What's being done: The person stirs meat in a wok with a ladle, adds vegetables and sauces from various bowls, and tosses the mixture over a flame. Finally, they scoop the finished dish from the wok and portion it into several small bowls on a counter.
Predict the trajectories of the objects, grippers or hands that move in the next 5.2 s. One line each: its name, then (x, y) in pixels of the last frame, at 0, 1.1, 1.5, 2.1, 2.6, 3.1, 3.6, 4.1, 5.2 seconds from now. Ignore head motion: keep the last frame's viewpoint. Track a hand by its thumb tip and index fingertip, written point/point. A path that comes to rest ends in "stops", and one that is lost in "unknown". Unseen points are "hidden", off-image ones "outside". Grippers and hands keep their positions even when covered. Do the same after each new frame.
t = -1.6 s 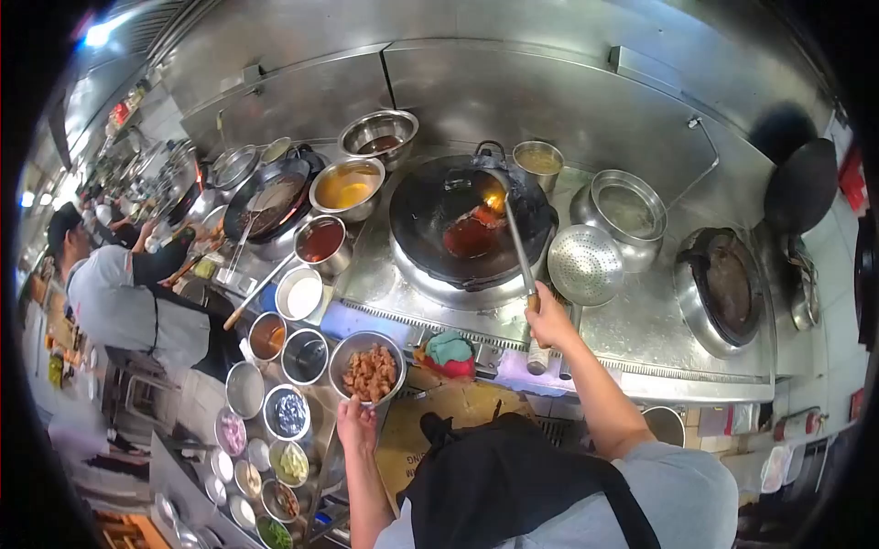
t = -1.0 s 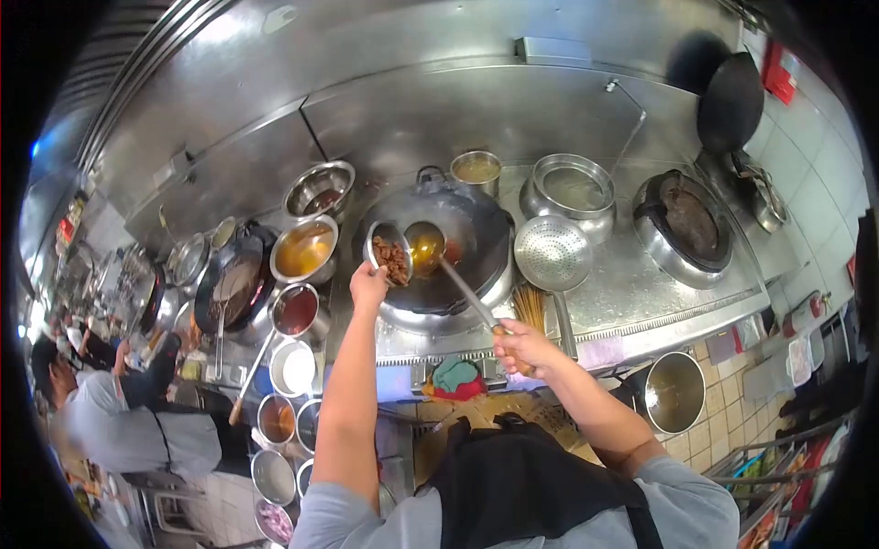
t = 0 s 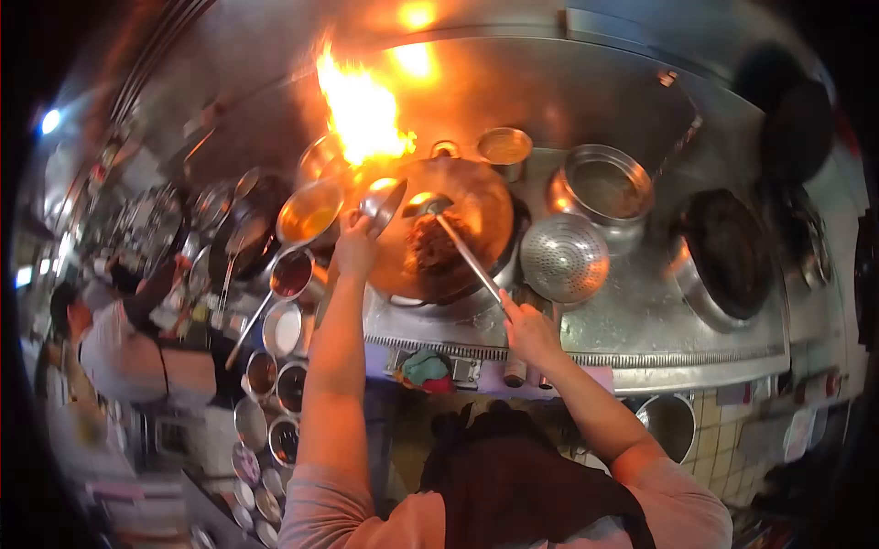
long metal ladle with wooden handle: (461, 248) (405, 308) (405, 308) (405, 308) (405, 308) (405, 308) (405, 308) (405, 308) (442, 270)
shallow steel bowl: (380, 207) outside outside outside outside hidden hidden hidden hidden
small metal spoon: hidden hidden hidden (289, 515) (295, 522) (317, 518) (290, 458) (339, 312) hidden
left hand: (379, 232)/(374, 225) outside outside outside outside outside outside (390, 534)/(394, 534) (442, 522)/(448, 524)
right hand: (513, 324)/(505, 292) (279, 503)/(283, 500) (277, 521)/(276, 522) (283, 511)/(289, 509) (290, 517)/(297, 517) (303, 499)/(307, 503) (303, 437)/(301, 442) (360, 305)/(363, 301) (485, 332)/(487, 306)

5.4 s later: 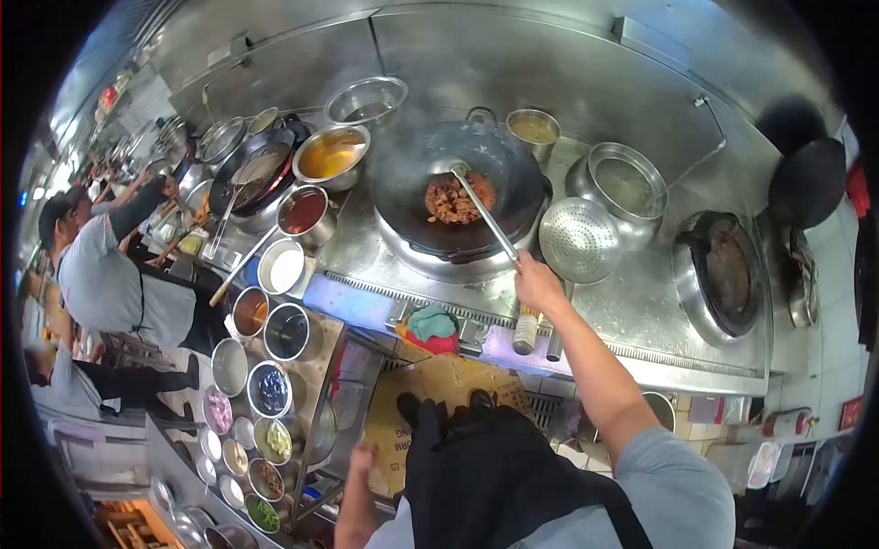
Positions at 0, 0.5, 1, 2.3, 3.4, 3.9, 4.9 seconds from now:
long metal ladle with wooden handle: (488, 220) (461, 216) (456, 139) (469, 153) (371, 246) (383, 221) (490, 230)
left hand: (370, 444)/(376, 449) (376, 404)/(376, 404) (356, 414)/(361, 409) (364, 409)/(365, 406) (359, 401)/(359, 400) (312, 290)/(317, 292) (374, 310)/(376, 308)
right hand: (518, 280)/(524, 259) (481, 299)/(480, 284) (440, 185)/(449, 176) (473, 215)/(477, 214) (402, 346)/(406, 316) (425, 345)/(428, 311) (515, 310)/(516, 275)

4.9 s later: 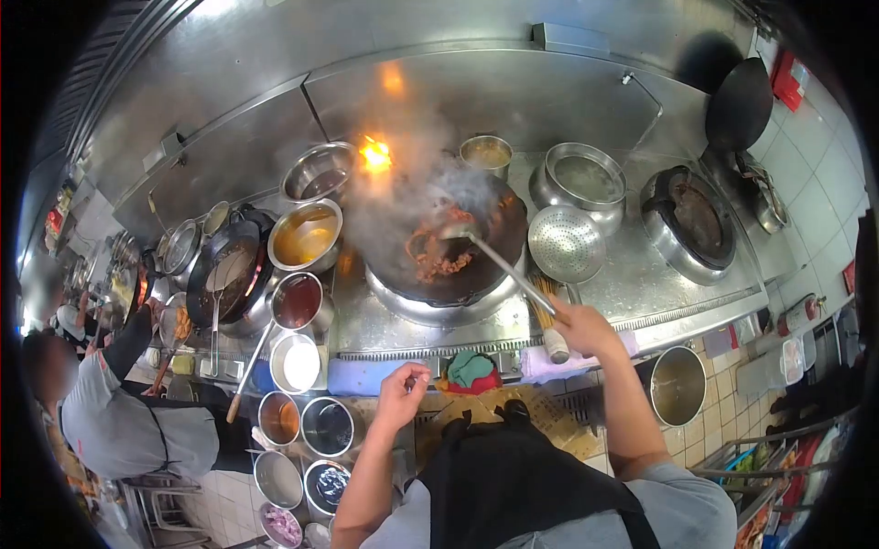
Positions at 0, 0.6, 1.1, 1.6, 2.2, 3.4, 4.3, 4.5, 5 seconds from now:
long metal ladle with wooden handle: (503, 265) (484, 238) (512, 277) (520, 272) (468, 263) (602, 116) (372, 356) (326, 387) (323, 405)
left hand: (426, 377)/(426, 374) (449, 409)/(448, 401) (418, 429)/(416, 423) (442, 430)/(437, 423) (426, 491)/(432, 488) (447, 515)/(446, 516) (303, 393)/(277, 391) stops
right hand: (554, 327)/(543, 297) (500, 290)/(505, 267) (584, 354)/(579, 319) (544, 331)/(549, 308) (532, 306)/(512, 280) (611, 122)/(615, 126) (461, 426)/(451, 388) (399, 428)/(382, 397) (389, 453)/(372, 422)

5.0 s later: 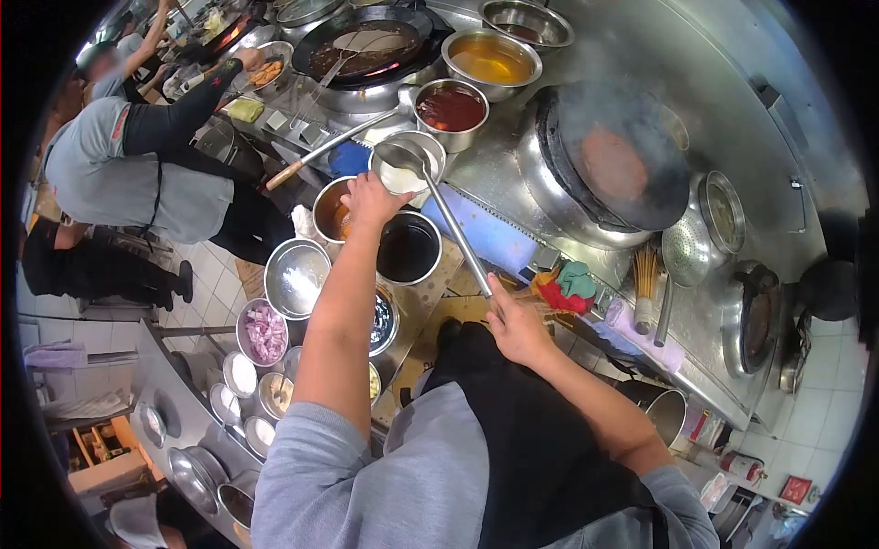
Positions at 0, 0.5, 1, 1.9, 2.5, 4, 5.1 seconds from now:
long metal ladle with wooden handle: (450, 224) (485, 210) (669, 248) (698, 240) (680, 236) (693, 255) (678, 263)
black two-handled wok: (618, 158) (618, 158) (618, 158) (618, 158) (623, 157) (605, 205) (624, 159)
green cloth: (575, 279) (575, 279) (575, 279) (543, 287) (591, 213) (590, 282) (602, 210)
batch of browned meat pieces: (614, 163) (614, 163) (614, 170) (613, 182) hidden hidden (611, 154)
left hand: (409, 197)/(373, 176) (391, 197)/(350, 175) (554, 279)/(546, 261) (554, 282)/(554, 281) (600, 200)/(597, 204) (609, 267)/(607, 270) (617, 203)/(612, 210)
right hand: (493, 318)/(495, 275) (547, 287)/(528, 265) (667, 291)/(677, 263) (696, 301)/(701, 282) (678, 347)/(688, 320) (696, 298)/(699, 275) (686, 350)/(695, 322)

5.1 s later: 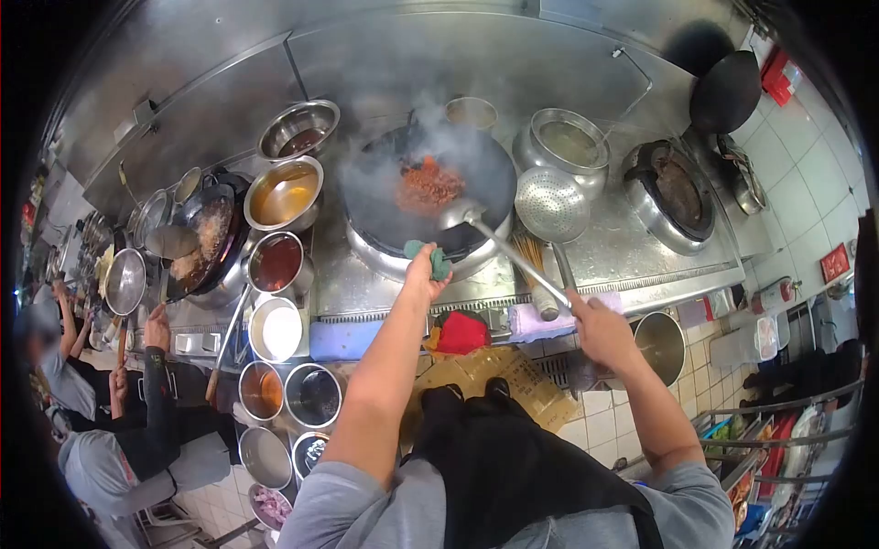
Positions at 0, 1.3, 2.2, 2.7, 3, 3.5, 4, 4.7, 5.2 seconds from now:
long metal ladle with wooden handle: (511, 255) (524, 269) (493, 244) (506, 256) (486, 233) (521, 214) (515, 236) (522, 239) (479, 231)
black two-handled wok: (430, 189) (438, 205) (438, 195) (439, 210) (438, 205) (438, 211) (461, 220) (450, 195) (409, 208)
green cloth: (429, 258) (447, 304) (440, 274) (445, 290) (441, 289) (442, 274) (450, 298) (430, 309) (415, 307)
batch of browned meat pieces: (429, 187) (435, 213) (429, 219) (432, 211) (433, 201) (431, 217) (471, 224) (454, 200) (457, 158)
left hand: (435, 242)/(438, 250) (457, 286)/(461, 291) (449, 259)/(455, 266) (454, 274)/(457, 280) (450, 277)/(454, 284) (454, 262)/(457, 266) (456, 281)/(460, 285) (441, 304)/(424, 296) (425, 294)/(425, 297)
right hand: (580, 321)/(571, 289) (626, 331)/(607, 297) (568, 292)/(551, 267) (590, 309)/(575, 283) (549, 285)/(535, 266) (579, 265)/(577, 246) (562, 246)/(562, 254) (590, 269)/(584, 272) (528, 347)/(511, 329)

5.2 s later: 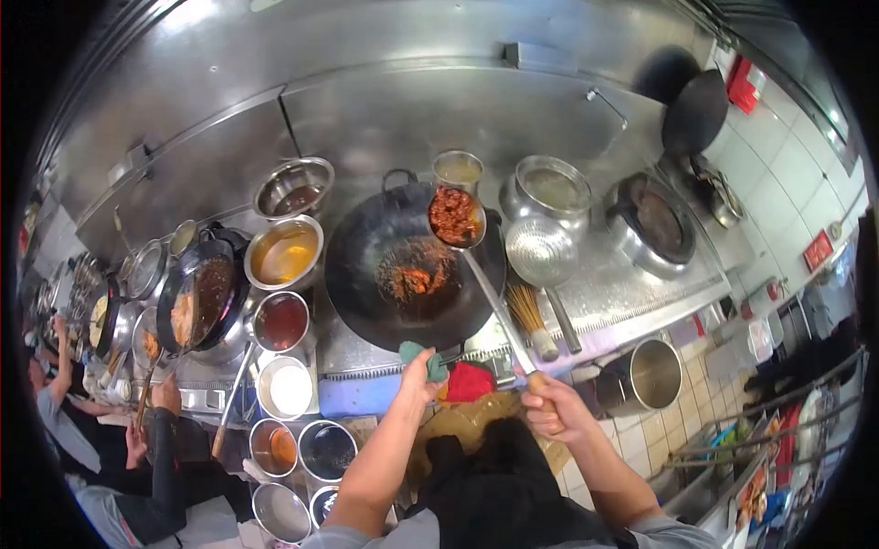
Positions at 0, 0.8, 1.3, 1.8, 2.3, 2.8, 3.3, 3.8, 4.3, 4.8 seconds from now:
long metal ladle with wooden handle: (486, 288) (488, 382) (640, 503) outside outside outside outside (637, 523) (632, 534) (616, 527)
black two-handled wok: (415, 268) (430, 271) (621, 405) (661, 518) (654, 512) (644, 506) (656, 503) (642, 500) (641, 496) (631, 488)
green cloth: (424, 361) (414, 353) (537, 479) (607, 516) (611, 500) (599, 494) (610, 498) (600, 498) (597, 486) (593, 471)
batch of browned meat pieces: (453, 215) (444, 305) (598, 404) outside outside stops
left hand: (433, 348)/(433, 351) (426, 347)/(424, 348) (547, 477)/(545, 485) (613, 518)/(608, 524) (614, 506)/(607, 510) (603, 501)/(597, 504) (614, 506)/(608, 505) (605, 504)/(601, 503) (600, 493)/(595, 492) (596, 478)/(592, 479)
right hand: (540, 387)/(522, 373) (522, 442)/(513, 432) outside outside outside outside outside outside outside outside

